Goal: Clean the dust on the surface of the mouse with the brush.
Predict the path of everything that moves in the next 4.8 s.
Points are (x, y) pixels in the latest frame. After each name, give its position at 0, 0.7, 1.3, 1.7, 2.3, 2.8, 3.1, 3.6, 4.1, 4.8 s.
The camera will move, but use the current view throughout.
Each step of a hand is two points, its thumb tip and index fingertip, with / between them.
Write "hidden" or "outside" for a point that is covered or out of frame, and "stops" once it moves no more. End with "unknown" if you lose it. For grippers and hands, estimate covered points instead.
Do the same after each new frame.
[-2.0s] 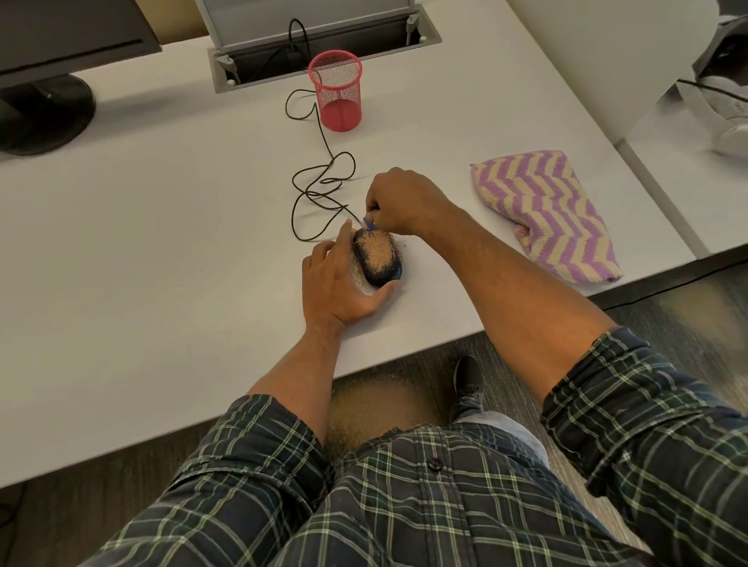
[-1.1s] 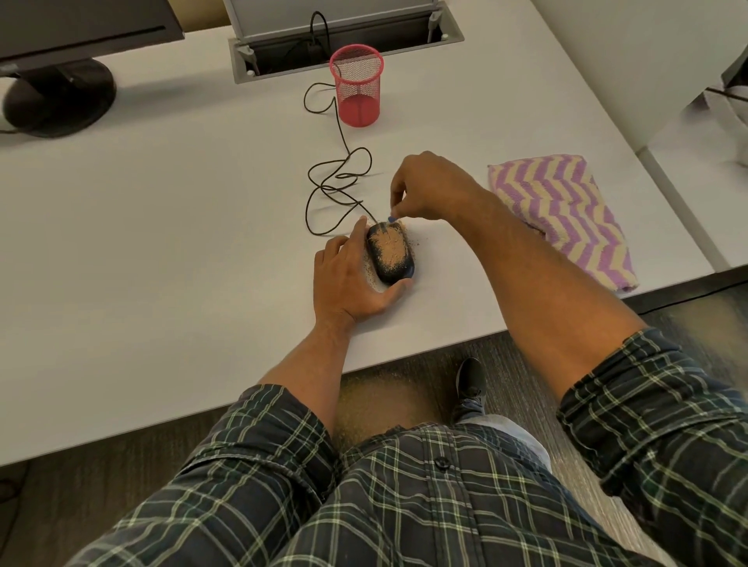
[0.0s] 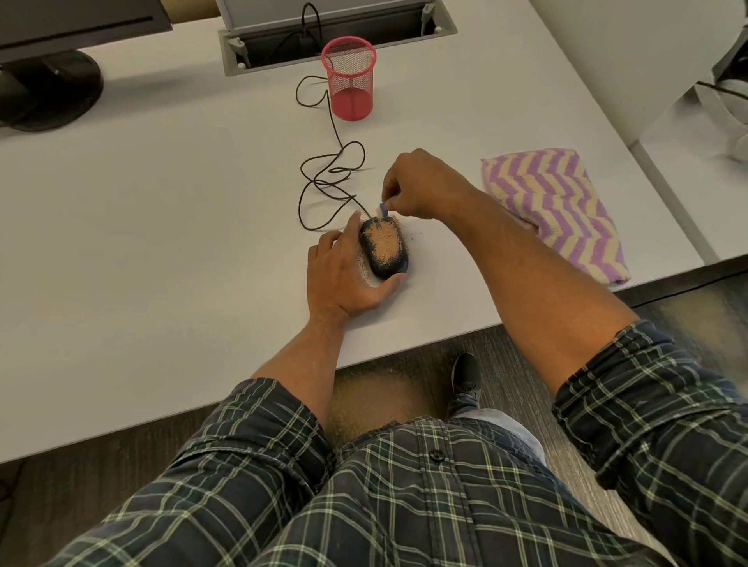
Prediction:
right hand: (389, 209)/(387, 201) (389, 212)/(385, 205) (384, 209)/(379, 206) (395, 209)/(391, 205) (399, 209)/(395, 208) (399, 212)/(395, 209) (404, 209)/(400, 208) (395, 204)/(405, 204) (390, 203)/(398, 204) (384, 208)/(389, 204)

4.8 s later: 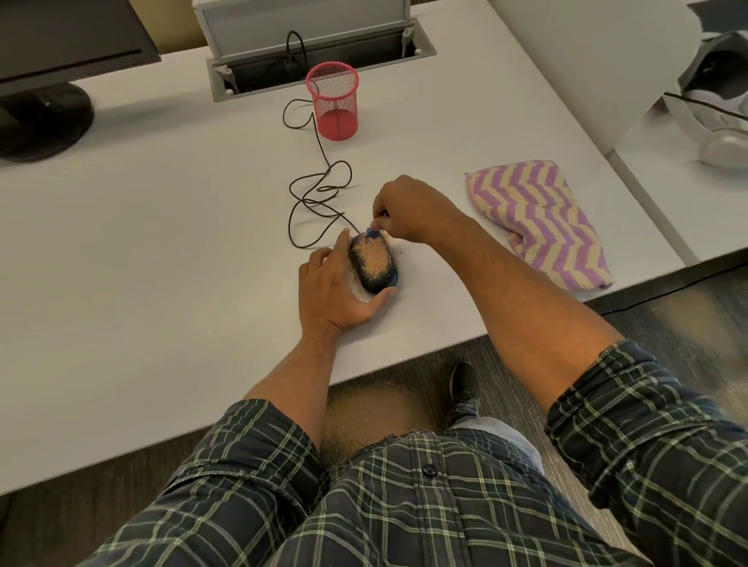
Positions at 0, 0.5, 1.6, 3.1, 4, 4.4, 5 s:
right hand: (371, 225)/(376, 220) (369, 221)/(374, 220) (383, 224)/(385, 226) (372, 230)/(371, 227) (387, 223)/(383, 225) (375, 228)/(372, 226) (380, 223)/(377, 224)

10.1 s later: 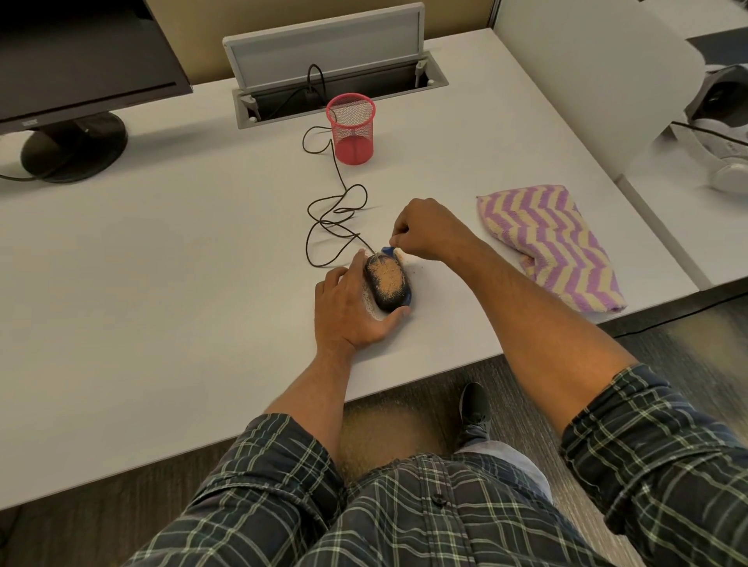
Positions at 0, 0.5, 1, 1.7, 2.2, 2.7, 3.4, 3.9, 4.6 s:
right hand: (396, 240)/(396, 240) (383, 245)/(386, 242) (387, 243)/(384, 238) (384, 250)/(382, 244) (381, 251)/(377, 248) (396, 242)/(392, 241) (401, 245)/(396, 245) (391, 247)/(386, 244) (387, 247)/(380, 244)

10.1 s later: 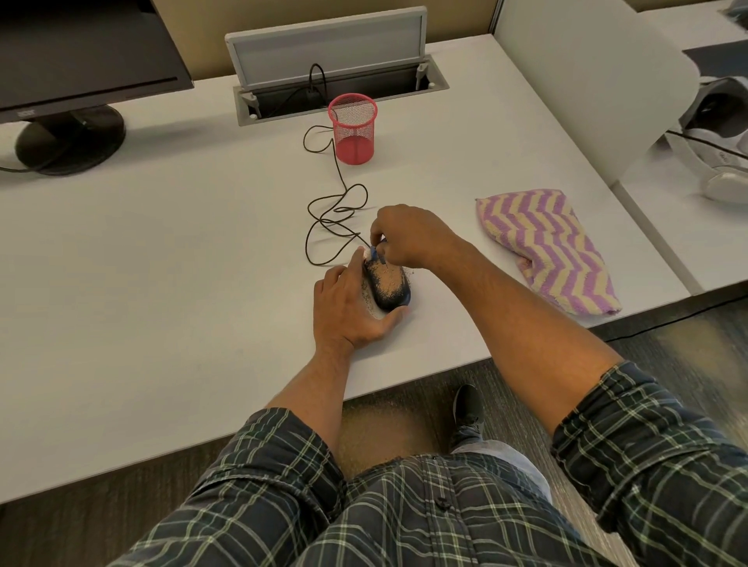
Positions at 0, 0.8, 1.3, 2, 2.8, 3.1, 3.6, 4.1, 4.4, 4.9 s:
small blue-bristled brush: (374, 251) (377, 246) (383, 251) (388, 252) (386, 259) (387, 259) (385, 253) (382, 259) (382, 253) (391, 240)
right hand: (380, 251)/(376, 244) (382, 247)/(380, 243) (386, 251)/(384, 247) (396, 245)/(391, 246) (394, 254)/(389, 252) (393, 254)/(390, 252) (393, 249)/(385, 244) (387, 254)/(386, 247) (389, 250)/(387, 244) (395, 236)/(395, 232)

